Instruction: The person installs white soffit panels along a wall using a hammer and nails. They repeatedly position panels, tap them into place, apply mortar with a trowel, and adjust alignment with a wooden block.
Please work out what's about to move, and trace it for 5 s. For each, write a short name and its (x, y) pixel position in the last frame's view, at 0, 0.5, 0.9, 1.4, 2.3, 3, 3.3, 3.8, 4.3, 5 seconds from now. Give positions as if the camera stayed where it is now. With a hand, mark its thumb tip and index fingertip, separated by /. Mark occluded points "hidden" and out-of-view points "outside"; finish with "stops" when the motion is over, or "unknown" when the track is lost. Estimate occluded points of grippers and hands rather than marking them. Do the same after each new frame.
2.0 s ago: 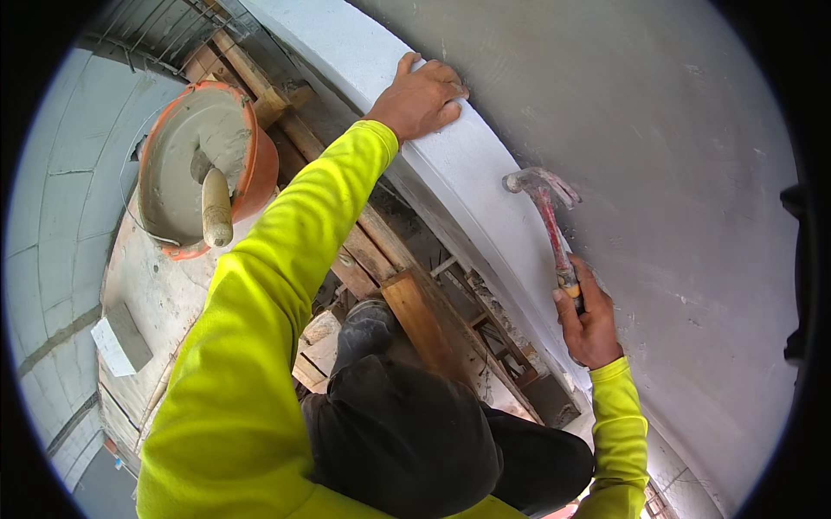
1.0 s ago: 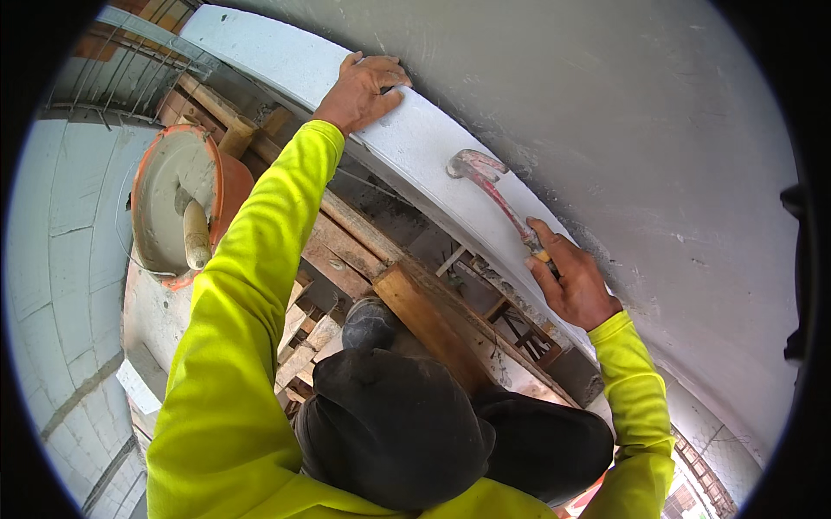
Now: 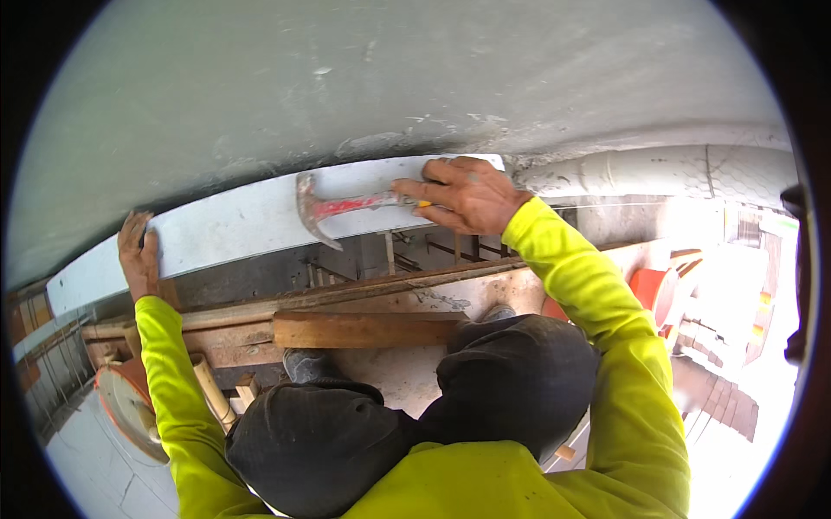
claw hammer with red and yellow handle: (364, 204) (361, 187) (361, 187) (361, 187) (361, 187) (361, 187) (361, 187) (362, 193) (361, 194) (224, 227)
long steel nail: hidden hidden hidden hidden (637, 298) (668, 290) (436, 237) (127, 272) (139, 239) (155, 227)
left hand: (149, 235)/(147, 218) (129, 217)/(126, 205) (138, 220)/(122, 204) (180, 188)/(162, 172) (177, 221)/(163, 199) (232, 194)/(233, 175) (375, 260)/(391, 230) (133, 251)/(141, 250) (150, 225)/(148, 220) (168, 222)/(166, 213)
right hand: (423, 213)/(398, 186) (581, 239)/(584, 221) (650, 307)/(655, 305) (631, 301)/(629, 303) (634, 296)/(635, 298) (676, 302)/(680, 300) (448, 231)/(465, 221) (384, 199)/(340, 167) (399, 218)/(381, 194) (216, 269)/(207, 246)

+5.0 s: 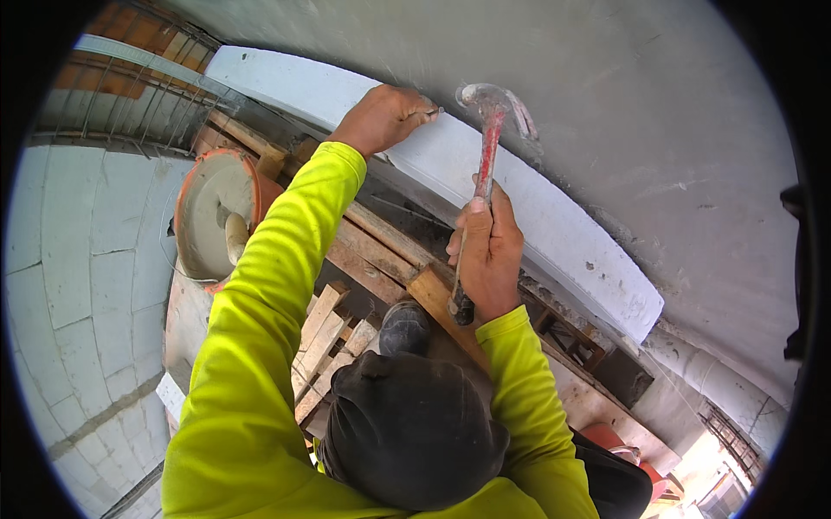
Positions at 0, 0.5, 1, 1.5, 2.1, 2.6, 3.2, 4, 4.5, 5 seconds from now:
claw hammer with red and yellow handle: (484, 175) (464, 181) (478, 186) (476, 189) (511, 199) (456, 184) (449, 185) (467, 171) (429, 179) (460, 163)
left hand: (430, 119)/(433, 111) (426, 123)/(427, 116) (409, 102)/(414, 99) (411, 103)/(418, 96) (411, 104)/(417, 98) (406, 103)/(412, 94) (408, 105)/(415, 98) stops
right hand: (474, 201)/(470, 175) (458, 202)/(453, 184) (459, 216)/(466, 186) (451, 213)/(463, 186) (473, 211)/(485, 176) (438, 206)/(437, 190) (422, 206)/(423, 201) (438, 189)/(435, 195) (410, 192)/(415, 199) (422, 184)/(421, 191)

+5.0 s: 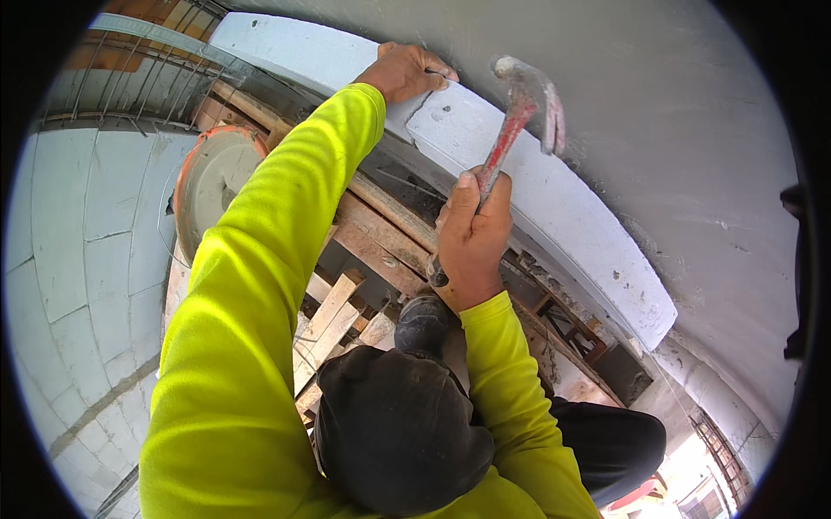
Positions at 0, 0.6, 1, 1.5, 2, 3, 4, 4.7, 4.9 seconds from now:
claw hammer with red and yellow handle: (497, 156) (482, 152) (470, 159) (625, 225) (612, 302) (587, 401) (607, 396) stops
left hand: (446, 85)/(453, 79) (447, 84)/(455, 77) (447, 82)/(454, 75) (482, 135)/(485, 95) (488, 148)/(520, 124) (568, 266)/(628, 248) (568, 271)/(631, 244) (579, 285)/(630, 250) (582, 287)/(630, 249)
right hand: (460, 178)/(457, 184) (447, 172)/(458, 170) (458, 174)/(468, 186) (631, 265)/(636, 256) (620, 341)/(628, 330) (571, 410)/(578, 412) (652, 320)/(647, 303) (655, 294)/(644, 279) (656, 297)/(646, 283)

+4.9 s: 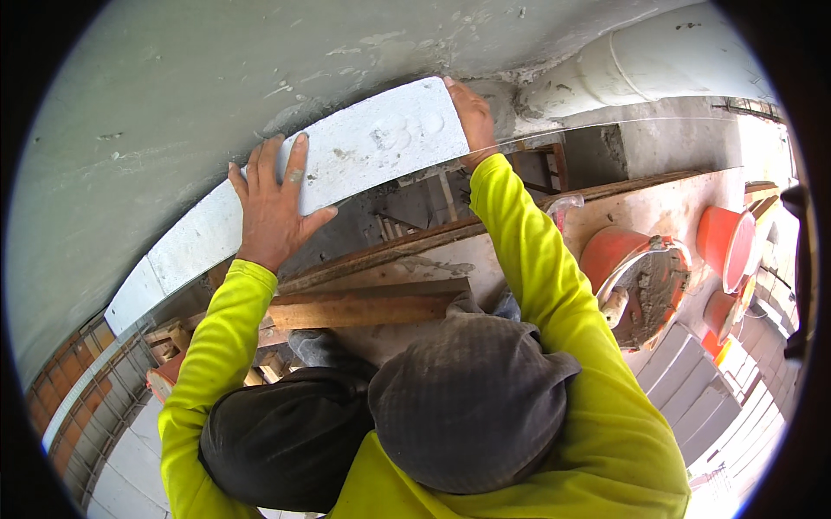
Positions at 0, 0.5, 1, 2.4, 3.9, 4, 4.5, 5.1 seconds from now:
left hand: (336, 207)/(303, 137) (335, 210)/(304, 140) (334, 209)/(306, 135) (221, 276)/(231, 270) (179, 263)/(195, 266) stops
right hand: (447, 83)/(430, 86) (446, 85)/(428, 87) (475, 111)/(462, 104) (520, 141)/(507, 127) (156, 247)/(162, 235) (159, 246)/(163, 235) (163, 247)/(163, 234) (160, 251)/(153, 238)

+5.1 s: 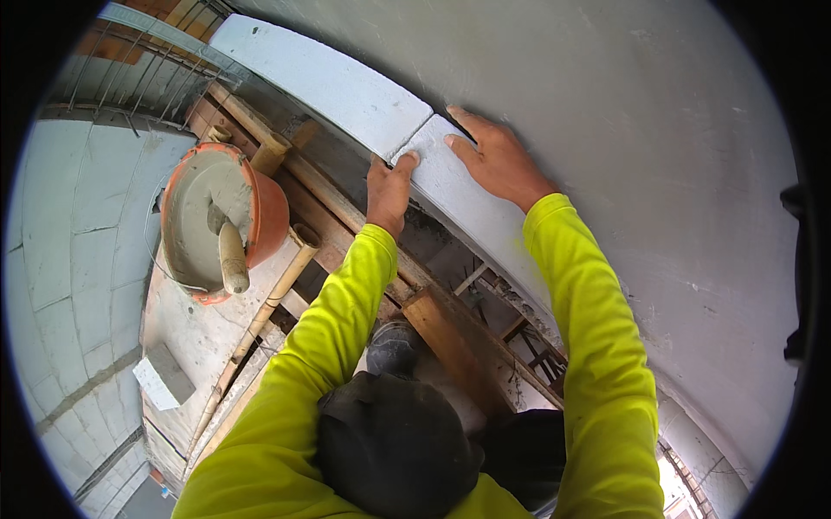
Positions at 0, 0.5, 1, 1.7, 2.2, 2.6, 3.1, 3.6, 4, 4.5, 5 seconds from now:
claw hammer with red and yellow handle: hidden (566, 430) (566, 430) (566, 430) (593, 420) (528, 231) (550, 223) (449, 155) (540, 214) (565, 435) (583, 391)
left hand: (413, 150)/(393, 147) (401, 143)/(389, 138) (404, 167)/(347, 162) (416, 168)/(394, 160) (423, 166)/(409, 159) (428, 166)/(415, 166) (437, 171)/(405, 171) (442, 174)/(391, 162) (440, 175)/(387, 164) (404, 149)/(389, 152) (383, 125)/(366, 126)
right hand: (452, 137)/(451, 110) (604, 375)/(600, 374) (525, 442)/(530, 443) (535, 439)/(541, 438) (569, 422)/(578, 414) (537, 268)/(549, 252) (547, 267)/(560, 246) (471, 192)/(474, 164) (542, 263)/(545, 235) (551, 452)/(550, 447) (581, 394)/(571, 394)

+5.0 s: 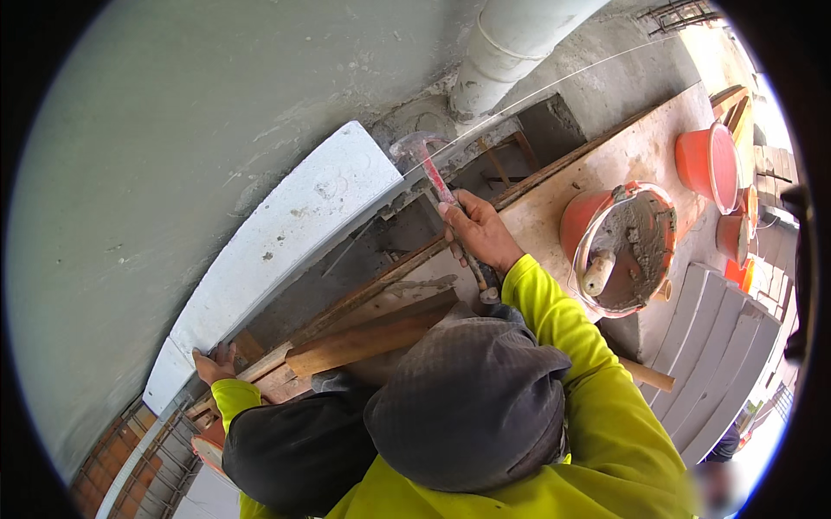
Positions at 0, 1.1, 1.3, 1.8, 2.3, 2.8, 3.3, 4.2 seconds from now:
claw hammer with red and yellow handle: (444, 197) (447, 166) (430, 177) (431, 171) (418, 155) (438, 175) (559, 311) hidden
orange bucket of thick mortar with scoop: (619, 247) (619, 247) (619, 247) (619, 247) (619, 247) (619, 247) (619, 247) (660, 220)
left hand: (193, 347)/(201, 347) (299, 268)/(276, 216) (298, 269)/(275, 218) (296, 267)/(274, 217) (295, 269)/(275, 216) (293, 269)/(274, 215) (283, 268)/(271, 214) (614, 231)/(607, 242)
right hand: (440, 207)/(442, 217) (436, 184)/(436, 196) (430, 190)/(430, 198) (433, 190)/(445, 190) (426, 184)/(429, 164) (444, 205)/(453, 188) (552, 334)/(564, 318) (620, 281)/(638, 275)

